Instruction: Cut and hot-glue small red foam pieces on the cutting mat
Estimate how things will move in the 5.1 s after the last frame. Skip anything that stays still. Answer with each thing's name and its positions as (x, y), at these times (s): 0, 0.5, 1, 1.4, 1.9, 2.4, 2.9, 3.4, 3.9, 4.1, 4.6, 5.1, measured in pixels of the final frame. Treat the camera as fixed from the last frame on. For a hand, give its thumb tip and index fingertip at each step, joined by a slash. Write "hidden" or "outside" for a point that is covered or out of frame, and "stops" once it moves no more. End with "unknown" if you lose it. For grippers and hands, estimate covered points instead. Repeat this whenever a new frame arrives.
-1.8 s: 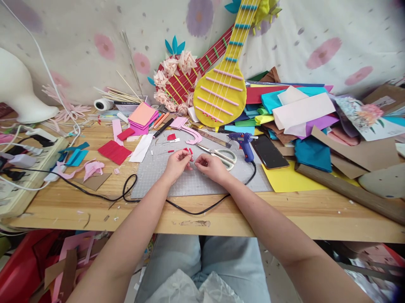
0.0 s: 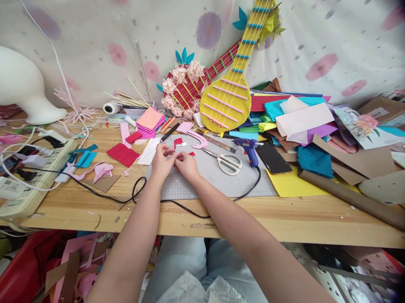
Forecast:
blue hot glue gun: (249, 149) (249, 149) (249, 149) (249, 149) (249, 149) (249, 149) (249, 149) (249, 149) (249, 149) (249, 149) (256, 135) (218, 154)
small red foam square: (192, 154) (192, 154) (192, 154) (192, 154) (192, 154) (189, 156) (195, 156) (198, 159) stops
thin wire with red tip: (186, 148) (178, 147) (178, 153) stops
thin wire with white strip: hidden hidden hidden hidden hidden (177, 143) (187, 153) (191, 154) (183, 150) (188, 152) (193, 151) (193, 153)
left hand: (176, 154)/(168, 149) (172, 150)/(175, 139) (167, 147)/(167, 141) (162, 156)/(155, 160) unknown
right hand: (175, 158)/(175, 160) (191, 154)/(191, 154) (206, 157)/(203, 156) (205, 157)/(202, 156) (206, 157)/(202, 156) (191, 152)/(189, 153) (197, 155)/(196, 157) (202, 158)/(202, 161) (222, 162)/(228, 165) (248, 156)/(259, 161) (247, 139)/(244, 143) (212, 158)/(214, 160)

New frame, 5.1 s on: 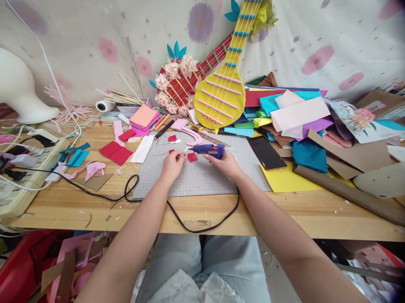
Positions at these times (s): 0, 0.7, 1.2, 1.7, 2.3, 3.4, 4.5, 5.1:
blue hot glue gun: (211, 151) (207, 152) (208, 151) (210, 151) (209, 151) (240, 140) (243, 145) (243, 145)
thin wire with white strip: (186, 150) (188, 150) (188, 150) (187, 151) (187, 151) (186, 149) (190, 150) (196, 159)
left hand: (183, 156)/(186, 156) (184, 155)/(187, 157) (184, 155)/(187, 157) (184, 156)/(187, 157) (184, 155)/(187, 158) (183, 154)/(186, 155) (186, 156)/(185, 150) (192, 163)/(192, 157)
right hand: (205, 155)/(208, 157) (201, 158)/(204, 156) (202, 156)/(204, 154) (204, 155)/(206, 153) (204, 155)/(205, 154) (232, 142)/(237, 147) (194, 156)/(195, 155) (199, 158)/(195, 157)

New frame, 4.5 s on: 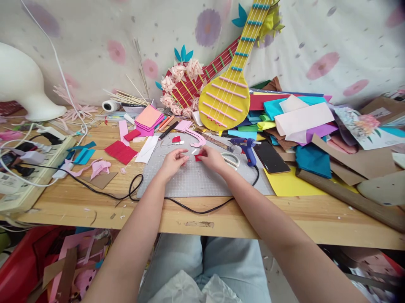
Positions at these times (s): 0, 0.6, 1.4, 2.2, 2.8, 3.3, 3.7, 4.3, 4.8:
thin wire with white strip: (194, 151) (200, 161) (199, 160) (199, 160) (200, 157) (196, 160) (193, 165) (194, 166) hidden
left hand: (190, 157)/(190, 151) (196, 165)/(196, 158) (196, 164)/(195, 158) (196, 164)/(193, 158) (199, 162)/(196, 156) (198, 160)/(194, 154) (196, 161)/(193, 156) (198, 162)/(192, 154) (199, 162)/(190, 153)

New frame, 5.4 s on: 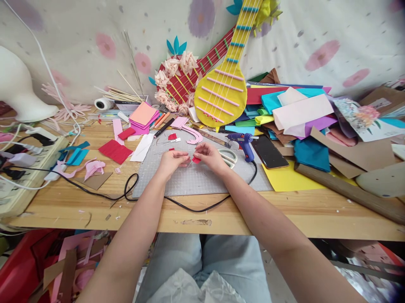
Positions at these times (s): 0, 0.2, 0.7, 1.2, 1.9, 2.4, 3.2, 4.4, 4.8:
small red foam square: (196, 160) (195, 159) (194, 159) (190, 149) (189, 149) (190, 149) (191, 151) (183, 148) (186, 149)
left hand: (192, 157)/(188, 154) (192, 156)/(186, 155) (195, 158)/(193, 154) (189, 150)/(188, 149) (190, 151)/(185, 147) (190, 150)/(176, 149) (192, 151)/(184, 149) (184, 149)/(178, 147) (188, 150)/(183, 150)
right hand: (193, 154)/(197, 149) (192, 155)/(196, 150) (191, 154)/(194, 148) (188, 154)/(194, 147) (190, 154)/(194, 147) (189, 155)/(195, 147) (189, 157)/(195, 148) (229, 159)/(240, 162) (234, 144)/(239, 146)

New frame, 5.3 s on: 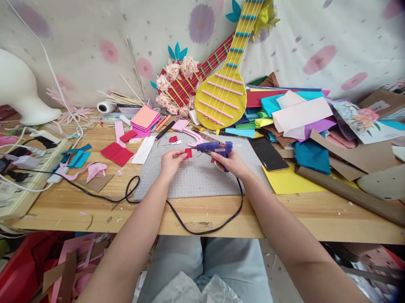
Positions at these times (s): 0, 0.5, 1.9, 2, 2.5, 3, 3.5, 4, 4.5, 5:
blue hot glue gun: (215, 149) (244, 140) (243, 146) stops
small red foam square: (188, 153) (189, 153) (194, 158) (194, 159) (193, 158) stops
left hand: (189, 154)/(186, 152) (190, 154)/(186, 152) (192, 157)/(182, 155) (192, 157)/(182, 155) (191, 156)/(184, 153) (191, 155)/(182, 152) (193, 156)/(185, 152) (191, 154)/(177, 153) (190, 154)/(177, 155) (191, 152)/(183, 152)
right hand: (211, 153)/(213, 161) (237, 142)/(239, 147) (194, 156)/(194, 146) (196, 157)/(192, 148) (196, 158)/(191, 149) (192, 153)/(197, 148) (193, 155)/(200, 148) stops

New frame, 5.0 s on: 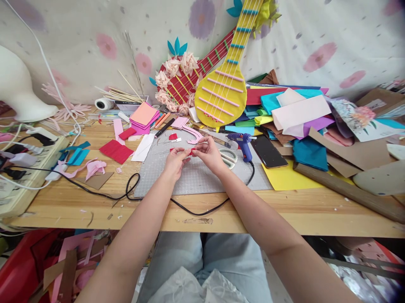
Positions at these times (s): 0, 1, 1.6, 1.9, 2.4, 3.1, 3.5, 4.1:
small red foam square: (192, 153) (191, 153) (190, 152) (193, 152) (191, 153) (184, 149) stops
left hand: (191, 149)/(183, 149) (190, 150)/(177, 151) (189, 150)/(177, 151) (191, 148)/(181, 148) (190, 150)/(176, 149) (182, 149)/(169, 150) stops
right hand: (191, 151)/(200, 143) (191, 152)/(198, 144) (188, 154)/(195, 144) (191, 153)/(199, 143) (189, 155)/(196, 144) (203, 155)/(208, 150) (245, 154)/(259, 158) (225, 157)/(223, 153)

